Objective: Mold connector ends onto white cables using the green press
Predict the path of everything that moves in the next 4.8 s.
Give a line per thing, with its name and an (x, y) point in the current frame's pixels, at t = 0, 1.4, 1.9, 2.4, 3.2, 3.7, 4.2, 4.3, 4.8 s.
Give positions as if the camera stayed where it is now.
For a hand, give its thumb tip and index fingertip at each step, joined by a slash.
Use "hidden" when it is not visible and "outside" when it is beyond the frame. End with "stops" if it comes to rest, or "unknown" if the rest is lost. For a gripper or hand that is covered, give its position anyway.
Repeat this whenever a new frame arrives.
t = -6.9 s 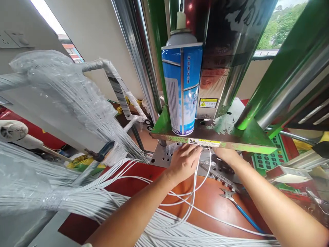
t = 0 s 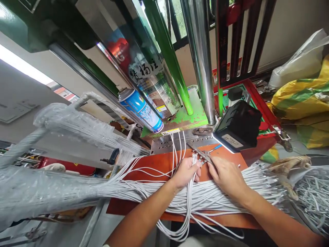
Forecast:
metal connector jig bar: (200, 153) (200, 154) (200, 154) (199, 154) (198, 155) (198, 157) (195, 158) (195, 160) (195, 162)
left hand: (204, 163)/(200, 170) (200, 159)/(198, 167) (201, 159)/(199, 167) (193, 157)/(192, 162) (186, 153)/(187, 157) (191, 158)/(189, 162) (207, 187)/(205, 194) (224, 224)/(219, 219) (176, 133)/(178, 135)
right hand: (210, 163)/(210, 164) (209, 164)/(207, 162) (209, 165)/(206, 162) (209, 163)/(208, 163) (209, 163)/(208, 160) (207, 166)/(204, 160) (206, 166)/(206, 164) (206, 167)/(207, 166) unknown

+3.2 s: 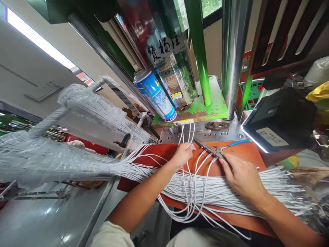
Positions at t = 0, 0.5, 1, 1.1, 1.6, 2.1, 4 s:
metal connector jig bar: (210, 150) (210, 151) (206, 153) (205, 154) stops
left hand: (197, 146)/(197, 151) (201, 152)/(199, 156) (221, 185)/(217, 191) (237, 225)/(229, 218) (189, 124)/(190, 127) (185, 118)/(191, 123) (209, 190)/(208, 179)

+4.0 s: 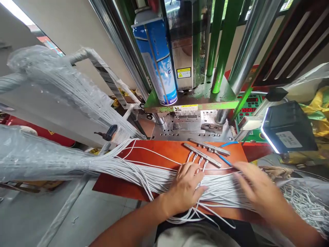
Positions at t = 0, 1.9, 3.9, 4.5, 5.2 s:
small bunch of white cables: (193, 167) (189, 135) (165, 133) stops
left hand: (206, 187)/(205, 177) (185, 123)/(188, 118) (136, 189)/(143, 176) (146, 201)/(142, 204) (167, 159)/(162, 151)
right hand: (229, 172)/(225, 166) (194, 121)/(191, 118) (242, 208)/(232, 186) (220, 180)/(218, 166) (191, 177)/(192, 174)

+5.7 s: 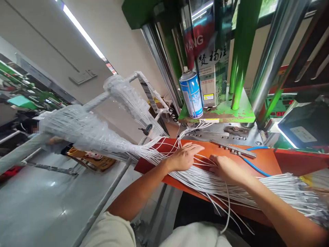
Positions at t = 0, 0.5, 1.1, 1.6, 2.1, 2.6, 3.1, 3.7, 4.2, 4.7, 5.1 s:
metal connector jig bar: (234, 149) (234, 149) (234, 149) (234, 149) (223, 144) (220, 146) stops
small bunch of white cables: (208, 163) (210, 163) (218, 212) (211, 180) (208, 166) (209, 168) (209, 169) (207, 168) (208, 167) stops
left hand: (192, 156)/(205, 149) (211, 155)/(218, 146) (230, 222)/(223, 231) (236, 160)/(231, 170) (223, 149)/(219, 157) (222, 153)/(219, 161) (221, 150)/(220, 160) (219, 150)/(217, 157) (212, 145)/(212, 152) (210, 142)/(209, 148) (210, 145)/(210, 150)
right hand: (213, 168)/(212, 167) (210, 166)/(210, 169) (235, 215)/(239, 222) (233, 151)/(226, 152) (234, 153)/(235, 152) (228, 155)/(228, 155) (228, 154)/(228, 153) (227, 157)/(226, 154) (229, 155)/(228, 151) stops

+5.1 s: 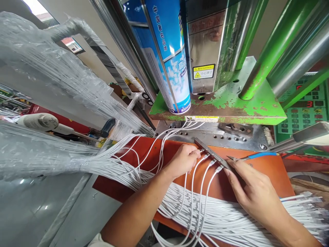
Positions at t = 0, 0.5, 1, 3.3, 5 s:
metal connector jig bar: (212, 154) (212, 157) (209, 156) (213, 165) (213, 165)
small bunch of white cables: (169, 134) (169, 134) (169, 134) (195, 119) hidden
small bunch of white cables: (198, 180) (200, 182) (201, 184) (203, 195) (203, 195)
left hand: (200, 152)/(199, 160) (199, 150)/(198, 155) (203, 161)/(199, 167) (184, 128)/(190, 124) (164, 155)/(162, 145)
right hand: (228, 174)/(225, 166) (225, 172)/(223, 167) (224, 177)/(219, 170) unknown

